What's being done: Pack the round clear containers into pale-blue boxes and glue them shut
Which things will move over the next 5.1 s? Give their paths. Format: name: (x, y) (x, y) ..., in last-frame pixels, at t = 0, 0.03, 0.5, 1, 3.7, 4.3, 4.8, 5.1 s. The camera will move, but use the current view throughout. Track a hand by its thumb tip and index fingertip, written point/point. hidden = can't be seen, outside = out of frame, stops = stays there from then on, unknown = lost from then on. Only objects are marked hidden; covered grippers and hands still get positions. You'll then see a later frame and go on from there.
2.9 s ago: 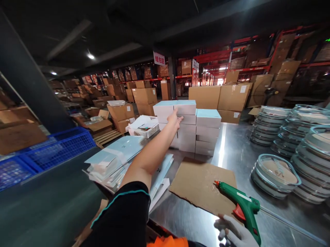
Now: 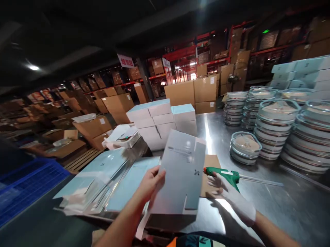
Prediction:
pale-blue folding box blank: (180, 173) (185, 176) (208, 180) (213, 195) (138, 185) stops
small green and blue packet: hidden hidden hidden hidden outside (316, 209) (246, 221) (240, 215)
left hand: (167, 170)/(170, 171) (170, 173)/(175, 172) (208, 190)/(183, 158) (194, 181)/(193, 167) (174, 180)/(164, 163) (258, 229)/(252, 218) (251, 224)/(245, 217) (245, 221)/(242, 215)
right hand: (215, 185)/(209, 171) (218, 184)/(210, 169) (217, 190)/(208, 170) (218, 185)/(214, 161) outside outside (259, 216)/(251, 210) (248, 216)/(248, 220)

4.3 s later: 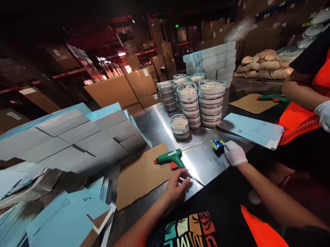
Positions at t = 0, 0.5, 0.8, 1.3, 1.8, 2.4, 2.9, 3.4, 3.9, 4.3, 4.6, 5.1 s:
small green and blue packet: (218, 145) (183, 178) (181, 176) (184, 185) (182, 194) (166, 176) (166, 174) (166, 176) (175, 175) (176, 174) (178, 176) (179, 175)
left hand: (190, 178)/(189, 173) (183, 179)/(184, 176) (184, 179)/(184, 175) (187, 188)/(188, 184) (178, 183)/(181, 190) (159, 164)/(165, 170) (159, 168)/(167, 169) (159, 170)/(169, 171) (171, 173)/(176, 170) (173, 172)/(178, 170) (184, 184)/(181, 168) (181, 183)/(181, 172)
right hand: (225, 148)/(224, 150) (190, 169)/(188, 168) (184, 174)/(186, 176) (188, 182)/(190, 186) (184, 186)/(186, 187) (177, 173)/(179, 179) (171, 174)/(169, 172) (167, 176)/(169, 180) (177, 173)/(177, 177) (180, 174)/(178, 177) (183, 175)/(182, 177) (184, 172)/(184, 176)

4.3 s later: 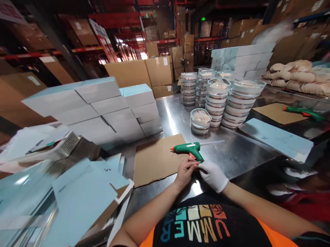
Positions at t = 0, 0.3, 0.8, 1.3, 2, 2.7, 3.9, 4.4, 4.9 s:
small green and blue packet: (197, 167) (196, 169) (197, 168) (196, 174) (197, 173) (196, 172) (197, 172) (198, 173) (230, 164)
left hand: (197, 164)/(200, 163) (203, 177)/(201, 162) (199, 176)/(201, 165) (203, 179)/(202, 167) (203, 179)/(201, 170) (204, 178)/(201, 169) (202, 173)/(199, 172) (204, 170)/(198, 169) (234, 160)/(223, 161)
right hand: (200, 167)/(196, 170) (201, 169)/(199, 170) (203, 166)/(201, 170) (197, 177)/(199, 174) (199, 178)/(200, 176) (200, 176)/(201, 176) (222, 179)/(224, 174) unknown

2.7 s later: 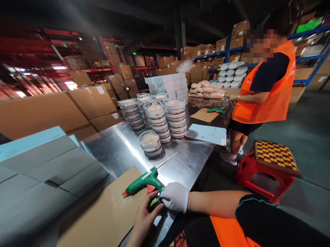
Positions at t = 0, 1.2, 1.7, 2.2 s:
small green and blue packet: (156, 200) (156, 201) (156, 200) (180, 173)
left hand: (163, 203)/(160, 193) (159, 199)/(159, 198) (159, 195)/(157, 195) (180, 168)/(175, 172)
right hand: (160, 202)/(163, 200) (173, 195)/(173, 189) unknown

